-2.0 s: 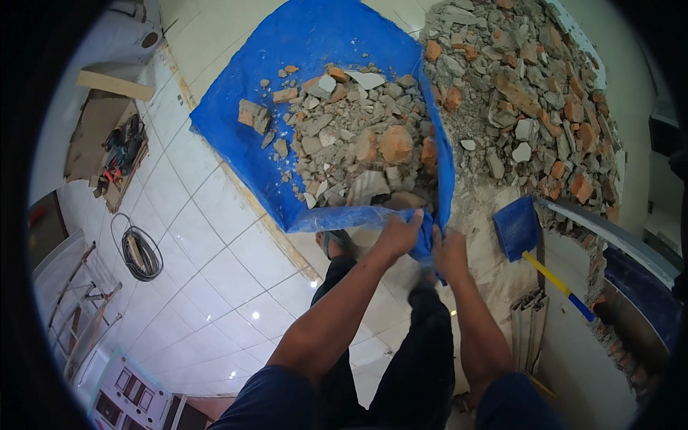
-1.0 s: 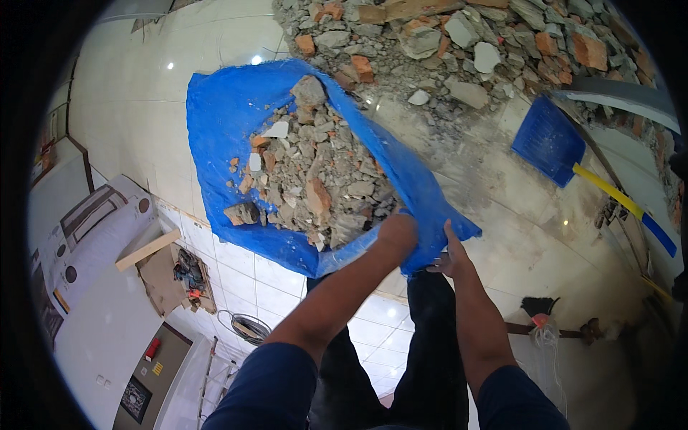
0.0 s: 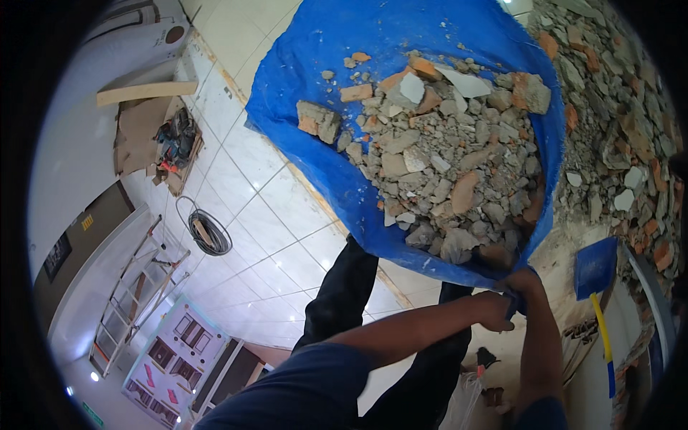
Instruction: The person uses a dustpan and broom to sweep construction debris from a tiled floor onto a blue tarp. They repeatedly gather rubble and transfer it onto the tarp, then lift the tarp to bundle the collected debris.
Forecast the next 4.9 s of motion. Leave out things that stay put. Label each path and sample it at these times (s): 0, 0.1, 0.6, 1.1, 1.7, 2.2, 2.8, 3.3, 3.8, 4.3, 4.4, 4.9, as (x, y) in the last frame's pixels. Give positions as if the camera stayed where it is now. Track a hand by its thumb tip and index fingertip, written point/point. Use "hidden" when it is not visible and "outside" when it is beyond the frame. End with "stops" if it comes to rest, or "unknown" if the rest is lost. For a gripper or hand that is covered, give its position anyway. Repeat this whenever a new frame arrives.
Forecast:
blue tarp loaded with rubble: (419, 140) (419, 142) (414, 139) (464, 132) (437, 118) (452, 118) (473, 141) (477, 174) (476, 167) (492, 169) (498, 166) (484, 164)
left hand: (504, 320)/(493, 313) (454, 265)/(446, 259) (342, 174)/(341, 166) (441, 216)/(439, 176) (436, 32)/outside outside (398, 19)/(388, 17) (415, 175)/(397, 170) (419, 155)/(407, 117) (402, 132)/(393, 144) (399, 133)/(391, 142) (394, 200)/(395, 190)
right hand: (495, 279)/(500, 278) (501, 288)/(509, 284) (502, 277)/(507, 279) (492, 260)/(495, 259) (491, 259)/(495, 263) (492, 271)/(498, 270) (490, 263)/(492, 265) (490, 266)/(494, 266) (492, 259)/(515, 264) (463, 203)/(508, 188) (450, 167)/(477, 154) (439, 140)/(400, 140)

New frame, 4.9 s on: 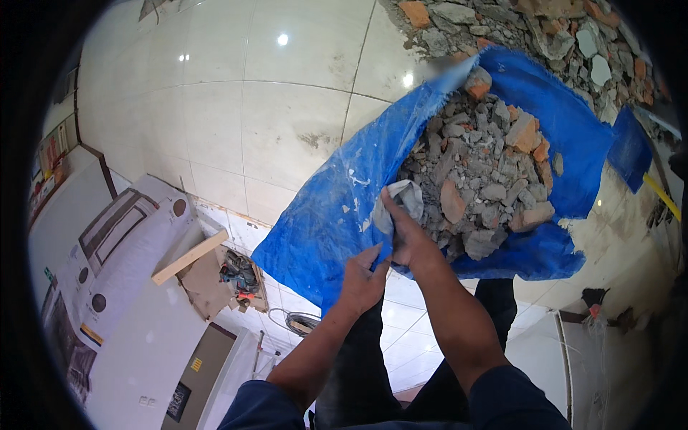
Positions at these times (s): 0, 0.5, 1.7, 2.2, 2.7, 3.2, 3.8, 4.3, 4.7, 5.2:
blue tarp loaded with rubble: (441, 177) (452, 182) (474, 186) (466, 181) (474, 186) (489, 171) (481, 176) (484, 164) (488, 162) (492, 180)
left hand: (388, 259)/(388, 249) (276, 177)/(273, 186) (337, 222)/(331, 213) (352, 231)/(342, 223) (359, 243)/(350, 231) (391, 228)/(392, 223) (382, 221)/(378, 221) (313, 195)/(313, 192) (331, 197)/(333, 188) (343, 206)/(350, 196)
right hand: (389, 195)/(371, 207) (394, 243)/(401, 244) (429, 273)/(403, 293) (393, 248)/(381, 250) (392, 216)/(394, 211) (390, 205)/(385, 218) (525, 281)/(524, 277) (567, 211)/(566, 207) (546, 216)/(543, 191) (588, 135)/(593, 131)

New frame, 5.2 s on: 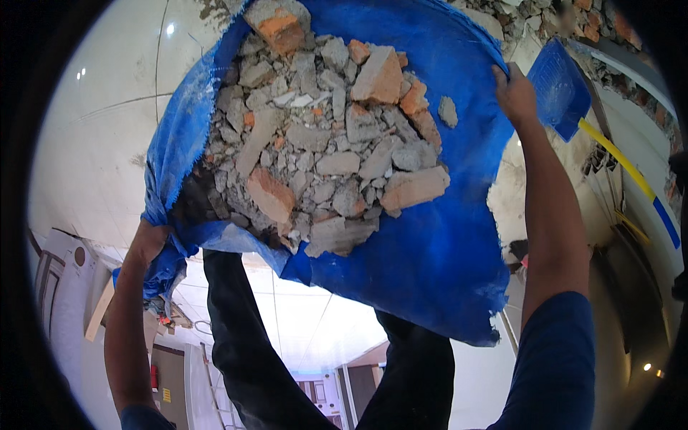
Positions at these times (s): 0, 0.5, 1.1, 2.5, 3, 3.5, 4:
blue tarp loaded with rubble: (333, 156) (283, 177) (271, 191) (304, 176) (281, 179) (280, 179) (282, 193)
left hand: (172, 232)/(180, 215) (172, 233)/(178, 209) (179, 233)/(183, 217) (185, 226)/(186, 216) (186, 226)/(181, 218) (204, 251)/(201, 238) (240, 283)/(241, 282)
right hand: (495, 71)/(504, 66) (406, 293)/(429, 278) (411, 307)/(429, 256) (417, 250)/(431, 234) (392, 280)/(406, 281) (400, 269)/(415, 259) (370, 277)/(384, 276)

